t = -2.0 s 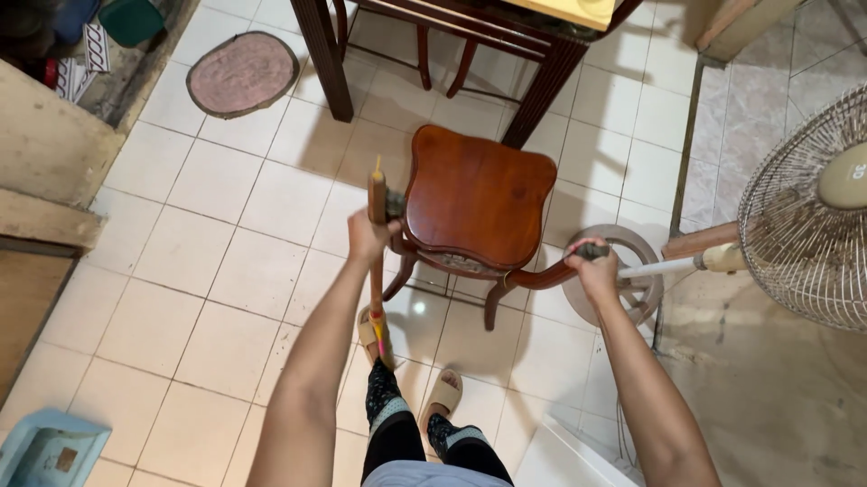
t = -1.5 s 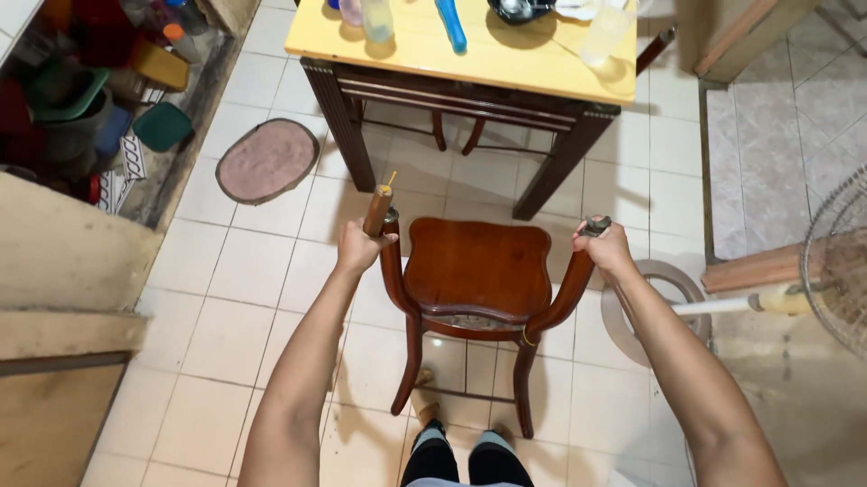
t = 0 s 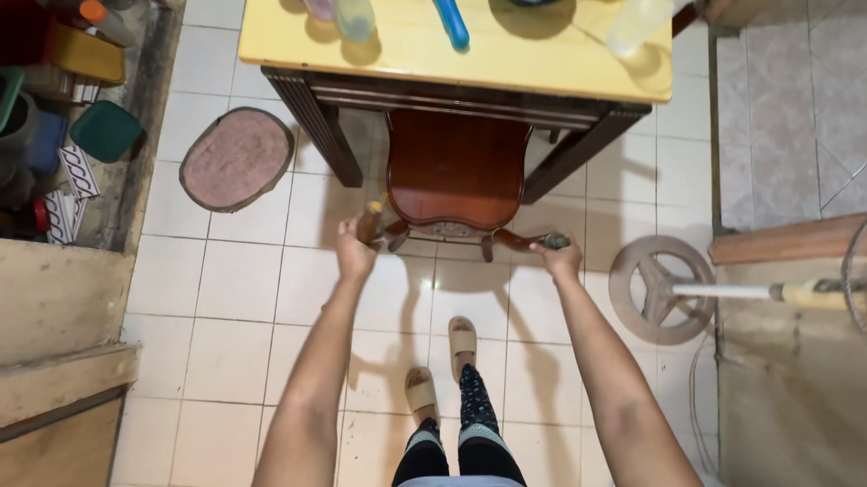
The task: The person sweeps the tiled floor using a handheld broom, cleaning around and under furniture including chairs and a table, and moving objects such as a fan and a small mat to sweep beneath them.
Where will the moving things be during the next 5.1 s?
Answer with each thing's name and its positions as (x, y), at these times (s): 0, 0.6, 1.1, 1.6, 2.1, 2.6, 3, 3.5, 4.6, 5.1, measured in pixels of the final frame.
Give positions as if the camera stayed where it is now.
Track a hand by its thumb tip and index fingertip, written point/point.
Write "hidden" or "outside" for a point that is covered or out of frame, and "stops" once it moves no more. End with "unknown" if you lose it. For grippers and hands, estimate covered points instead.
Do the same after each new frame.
short broom with wooden handle: (366, 237) (444, 318) (625, 308) (512, 378) (470, 355) (338, 399) (271, 291) (164, 101) outside outside
left hand: (379, 241)/(362, 220) (509, 342)/(513, 324) (544, 359)/(541, 312) (487, 381)/(474, 340) (379, 444)/(356, 406) (314, 430)/(283, 393) (251, 321)/(213, 280) (138, 122)/(88, 67) outside outside
right hand: (530, 244)/(550, 241) (512, 361)/(502, 351) (697, 356)/(691, 347) (586, 402)/(573, 387) (493, 395)/(497, 386) (424, 397)/(408, 379) (335, 274)/(341, 270) (207, 80)/(220, 74) outside outside

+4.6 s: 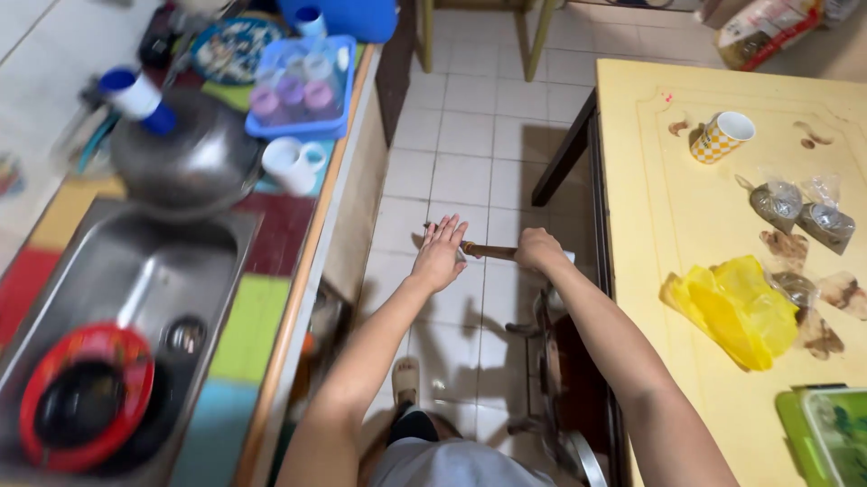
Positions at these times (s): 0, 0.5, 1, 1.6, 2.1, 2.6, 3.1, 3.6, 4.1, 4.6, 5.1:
short broom with wooden handle: (477, 249) (513, 129) (555, 58) (589, 33) outside (590, 23) (609, 23) (591, 45) (528, 102) (510, 79) (462, 148)
left hand: (463, 267)/(464, 225) (500, 139)/(511, 104) (542, 47)/(555, 16) outside outside outside outside (610, 5)/(629, 6) (579, 31)/(596, 37) (541, 57)/(555, 66) (522, 82)/(529, 94)
right hand: (526, 258)/(526, 257) (548, 147)/(546, 147) (572, 76)/(571, 83) (597, 47)/(594, 53) (594, 11)/(592, 12) (581, 32)/(578, 32) (589, 35)/(587, 36) (564, 38)/(564, 40) (507, 92)/(503, 98) (473, 79)/(473, 84) (443, 109)/(440, 121)

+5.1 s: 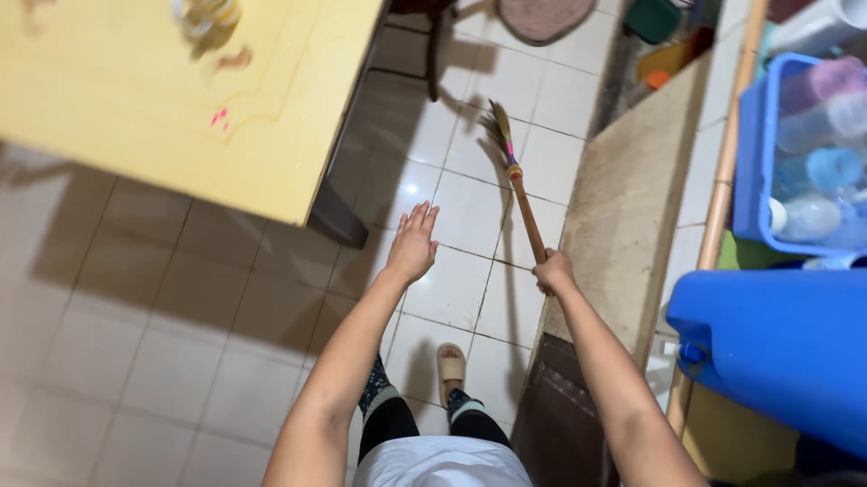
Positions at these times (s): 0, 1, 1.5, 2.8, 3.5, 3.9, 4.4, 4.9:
short broom with wooden handle: (520, 193) (525, 236) (460, 159) (447, 105) (521, 58) (581, 99) outside outside
dark wooden chair with metal brackets: (420, 27) (420, 27) (420, 27) (420, 27) (420, 27) (420, 27) (420, 27) outside
right hand: (534, 270)/(539, 254) (478, 284)/(483, 280) (461, 236)/(468, 218) (453, 152)/(457, 157) (536, 124)/(536, 120) (545, 122)/(548, 124) (549, 6)/(542, 13) outside

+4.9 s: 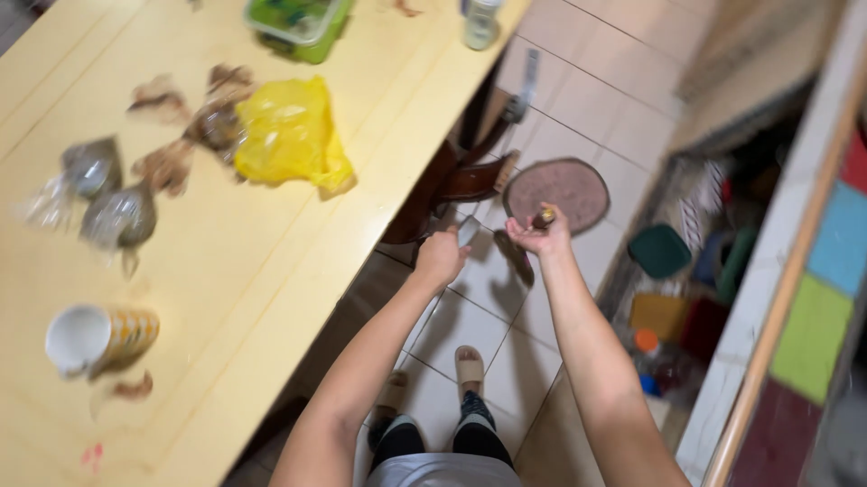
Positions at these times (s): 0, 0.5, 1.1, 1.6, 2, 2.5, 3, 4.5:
short broom with wooden handle: (528, 237) (516, 197) (449, 274) (411, 282) (436, 267) (427, 233) (502, 168) (574, 169)
dark wooden chair with metal brackets: (444, 183) (440, 197) (382, 266) (367, 287) (338, 332) stops
left hand: (469, 249)/(455, 235) (450, 267)/(436, 265) (359, 388)/(344, 383) (333, 410)/(317, 404) (404, 322)/(403, 286) (485, 207)/(487, 180) (470, 182)/(466, 162) (513, 242)/(508, 237)
right hand: (546, 203)/(530, 214) (508, 182)/(496, 185) (423, 273)/(414, 275) (388, 287)/(383, 286) (447, 271)/(444, 274) (449, 238)/(448, 243) (512, 218)/(512, 219) (553, 241)/(566, 231)

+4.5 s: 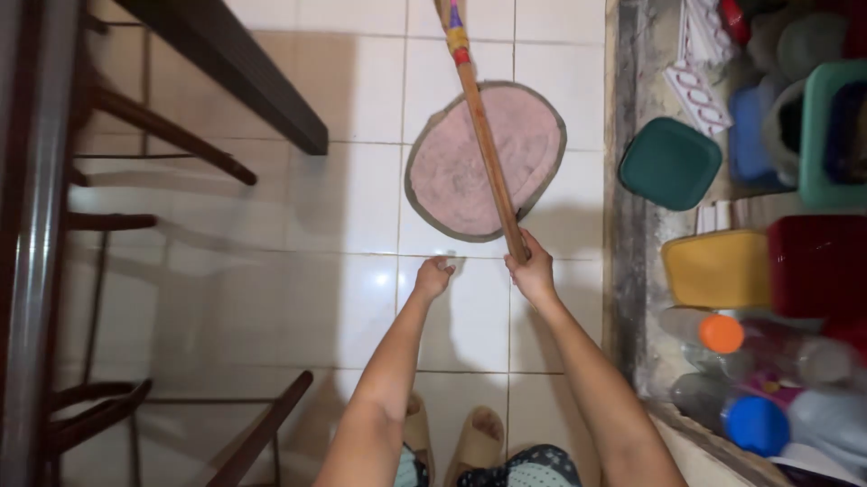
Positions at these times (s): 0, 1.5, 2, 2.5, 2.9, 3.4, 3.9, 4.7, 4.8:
short broom with wooden handle: (480, 122) (673, 291) (647, 479) (485, 379) (469, 318) (367, 349) (434, 251) (637, 274) (625, 328)
oval pink mat: (485, 160) (454, 254) (400, 423) outside (231, 429) (218, 365) (259, 278) (367, 246) (366, 253)
left hand: (453, 263)/(443, 255) (469, 249)/(464, 224) outside/(327, 468) outside outside/(124, 464) (118, 404)/(118, 388) (187, 291)/(178, 280) (324, 245)/(325, 212) (326, 251)/(333, 221)
right hand: (505, 257)/(518, 228) (658, 418)/(660, 401) outside outside/(593, 466) (524, 412)/(533, 390) (463, 376)/(463, 359) (608, 308)/(580, 283) (599, 424)/(612, 393) (565, 408)/(575, 397)

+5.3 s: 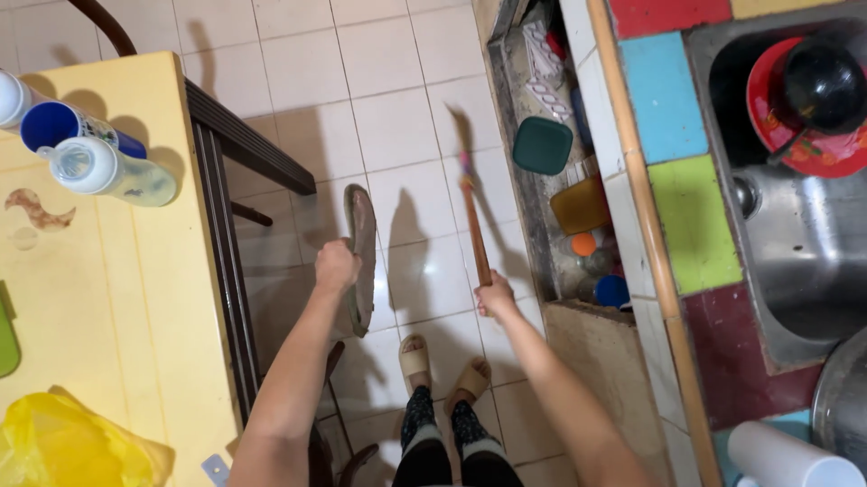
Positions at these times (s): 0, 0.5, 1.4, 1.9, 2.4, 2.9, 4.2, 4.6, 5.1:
short broom with wooden handle: (470, 203) (411, 201) (504, 162) (469, 177) (378, 259) (365, 134) (293, 46) (266, 90) (289, 39)
oval pink mat: (359, 258) (384, 259) (472, 225) (481, 234) stops
left hand: (353, 258)/(351, 247) (395, 259)/(390, 250) (496, 267)/(490, 263) (465, 223)/(448, 189) (350, 176)/(327, 143) (296, 153)/(269, 123) (233, 41)/(201, 16) (198, 0)/outside outside
right hand: (478, 292)/(482, 277) (472, 255)/(465, 244) (552, 256)/(555, 226) (531, 259)/(530, 229) (439, 246)/(430, 241) (433, 172)/(425, 167) (357, 77)/(357, 72) (324, 80)/(328, 83) (356, 17)/(357, 16)

